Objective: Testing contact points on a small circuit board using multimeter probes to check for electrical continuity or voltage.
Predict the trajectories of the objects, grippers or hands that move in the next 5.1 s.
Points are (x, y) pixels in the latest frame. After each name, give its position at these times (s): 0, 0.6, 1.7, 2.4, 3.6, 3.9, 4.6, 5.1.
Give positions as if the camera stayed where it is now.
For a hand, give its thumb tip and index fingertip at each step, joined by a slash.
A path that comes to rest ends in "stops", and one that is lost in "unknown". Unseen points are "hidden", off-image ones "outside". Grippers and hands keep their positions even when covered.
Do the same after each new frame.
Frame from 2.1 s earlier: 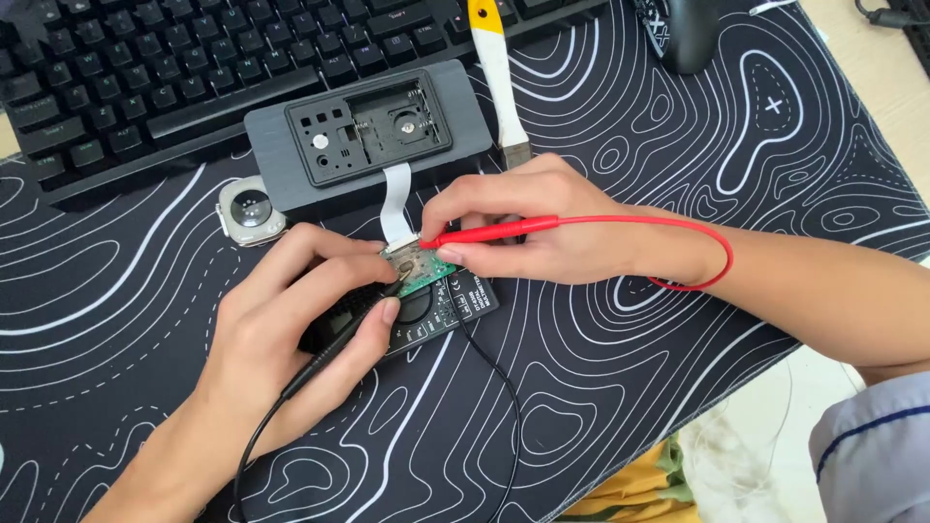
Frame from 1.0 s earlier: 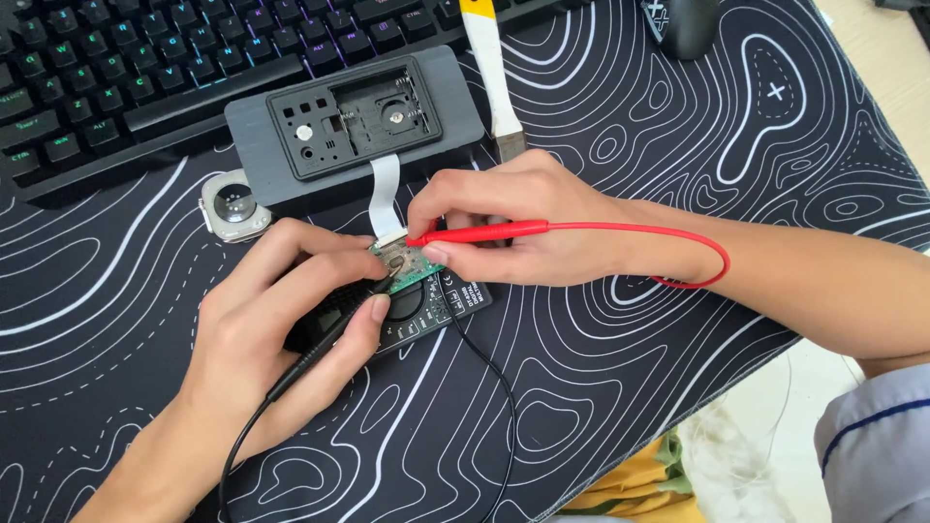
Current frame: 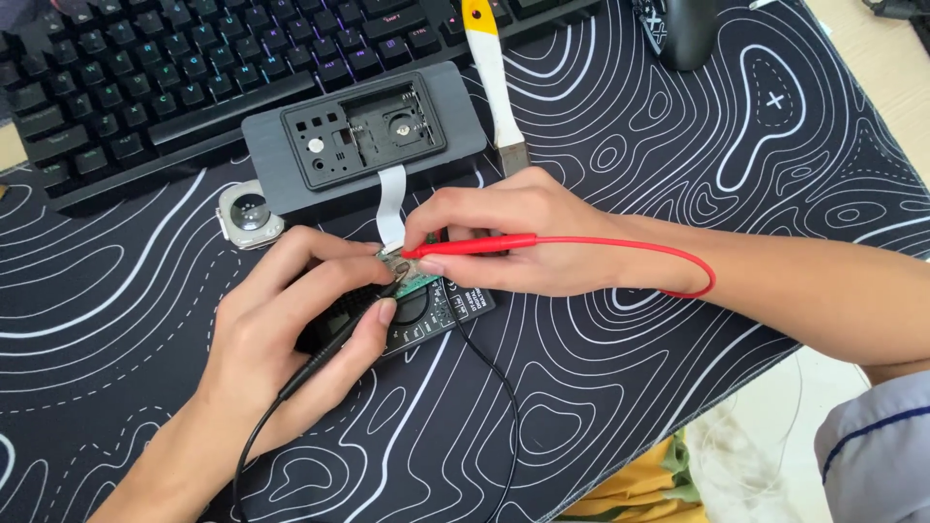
red multimeter probe: (471, 247) (476, 245) (478, 250) (484, 245) (499, 246) stops
right hand: (427, 266)/(408, 251) (431, 266)/(412, 251) (433, 269)/(417, 254) (438, 260)/(423, 247) (444, 256)/(441, 248) stops

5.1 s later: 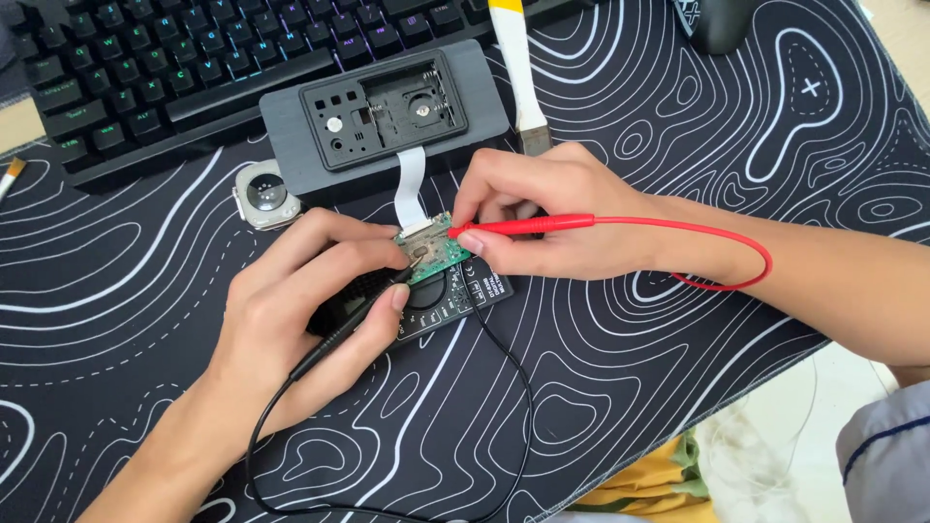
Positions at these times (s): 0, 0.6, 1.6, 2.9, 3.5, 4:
right hand: (464, 240)/(463, 231) (463, 244)/(462, 231) (469, 240)/(461, 234) (472, 233)/(448, 223) stops

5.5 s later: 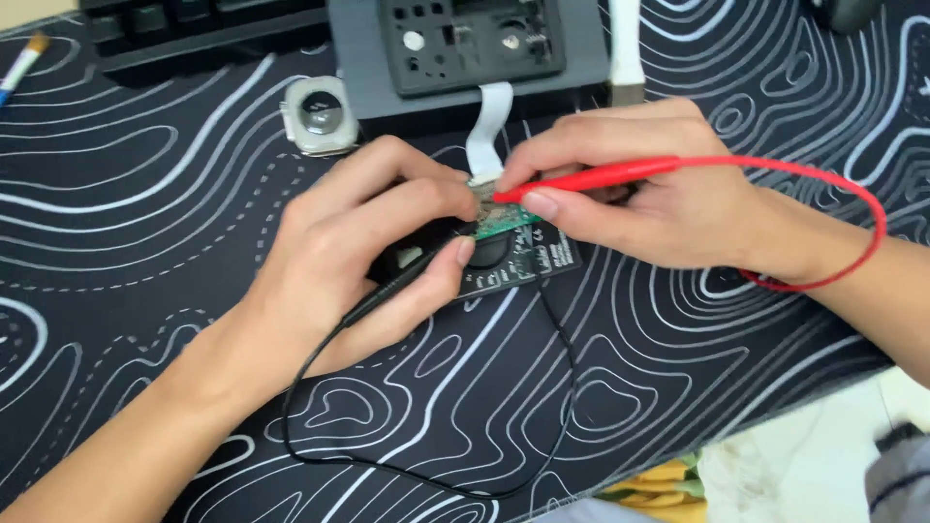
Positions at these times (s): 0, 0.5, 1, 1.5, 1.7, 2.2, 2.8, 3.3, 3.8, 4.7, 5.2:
red multimeter probe: (587, 179) (600, 180) (600, 176) (606, 163) (615, 156) (613, 159) (629, 145) (634, 130) (635, 122) (619, 123) (615, 124)
right hand: (527, 201)/(504, 184) (532, 189)/(519, 180) (529, 189)/(516, 173) (530, 178)/(521, 168) (538, 172)/(531, 165) (538, 171)/(528, 162) (553, 156)/(541, 155) (556, 142)/(545, 152) (558, 137)/(551, 151) (544, 149)/(535, 152) (539, 150)/(531, 157)

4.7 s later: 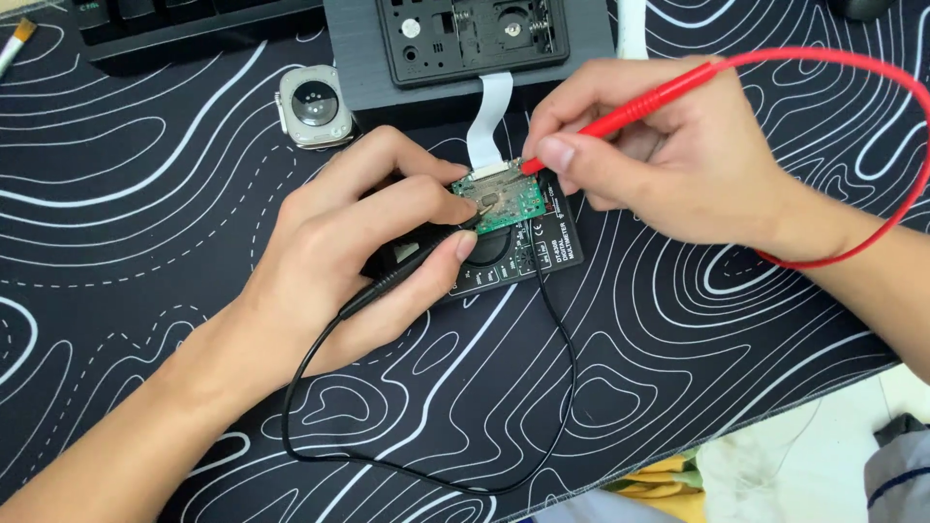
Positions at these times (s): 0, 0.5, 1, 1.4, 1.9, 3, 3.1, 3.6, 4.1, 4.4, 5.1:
red multimeter probe: (620, 118) (616, 118) (628, 100) (609, 115) (603, 130) (588, 151) (588, 151) (613, 134) (647, 153) (638, 173) (629, 170)
black multimeter probe: (401, 270) (400, 272) (401, 272) (401, 272) (400, 271) (398, 273) (399, 273) (390, 270) (391, 269) (386, 261) (394, 250)
left hand: (464, 239)/(467, 222) (462, 241)/(469, 220) (462, 241)/(465, 221) (464, 239)/(467, 222) (462, 239)/(469, 221) (460, 239)/(467, 222) (460, 237)/(471, 223) (454, 236)/(461, 219) (455, 240)/(458, 224) (458, 230)/(462, 217) (468, 213)/(467, 199)
right hand: (543, 144)/(534, 147) (538, 145)/(529, 152) (550, 126)/(554, 143) (531, 143)/(528, 149) (523, 156)/(515, 153) (510, 175)/(509, 157) (510, 177)/(512, 155) (524, 159)/(533, 146) (556, 170)/(562, 148) (542, 183)/(548, 168) (534, 181)/(543, 175)

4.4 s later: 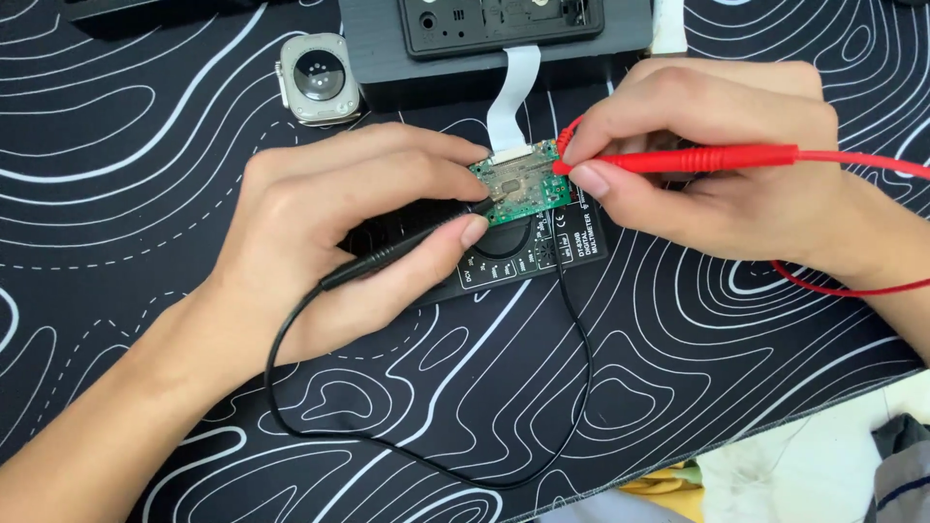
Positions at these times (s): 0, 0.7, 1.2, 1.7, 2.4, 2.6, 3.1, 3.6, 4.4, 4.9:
red multimeter probe: (677, 160) (667, 157) (672, 148) (674, 146) (673, 145) (673, 143) (674, 140) (676, 140) (673, 141) (654, 130)
black multimeter probe: (397, 250) (406, 237) (402, 235) (384, 233) (391, 231) (399, 225) (414, 225) (408, 231) (396, 249) (417, 248)
left hand: (477, 217)/(482, 203) (489, 199)/(487, 184) (479, 197)/(475, 191) (471, 196)/(475, 188) (472, 198)/(477, 190) (481, 198)/(485, 180) (490, 204)/(500, 172) (484, 196)/(494, 182) (481, 225)/(487, 194) (484, 220)/(490, 198)
right hand: (569, 168)/(576, 151) (560, 165)/(571, 159) (568, 166)/(571, 150) (568, 168)/(575, 148) (565, 165)/(570, 146) (563, 164)/(570, 148) (562, 157)/(569, 145) (565, 154)/(569, 143) (564, 161)/(569, 146) (559, 152)/(563, 137)

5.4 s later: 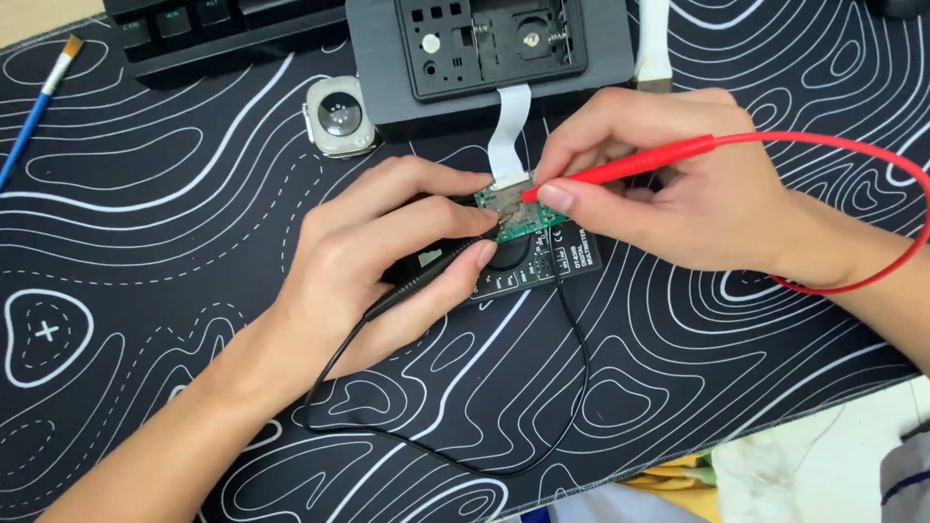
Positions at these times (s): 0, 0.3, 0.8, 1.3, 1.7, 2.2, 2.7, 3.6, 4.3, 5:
red multimeter probe: (619, 169) (618, 174) (638, 174) (636, 174) (648, 188) (654, 185) (639, 209) (644, 204) (641, 212) (640, 222)
right hand: (541, 193)/(545, 178) (539, 202)/(537, 179) (552, 192)/(557, 172) (552, 191)/(556, 171) (559, 194)/(568, 173) (559, 194)/(566, 176) (546, 203)/(551, 202) (551, 198)/(558, 197) (552, 210)/(552, 210) (552, 203)/(560, 210)

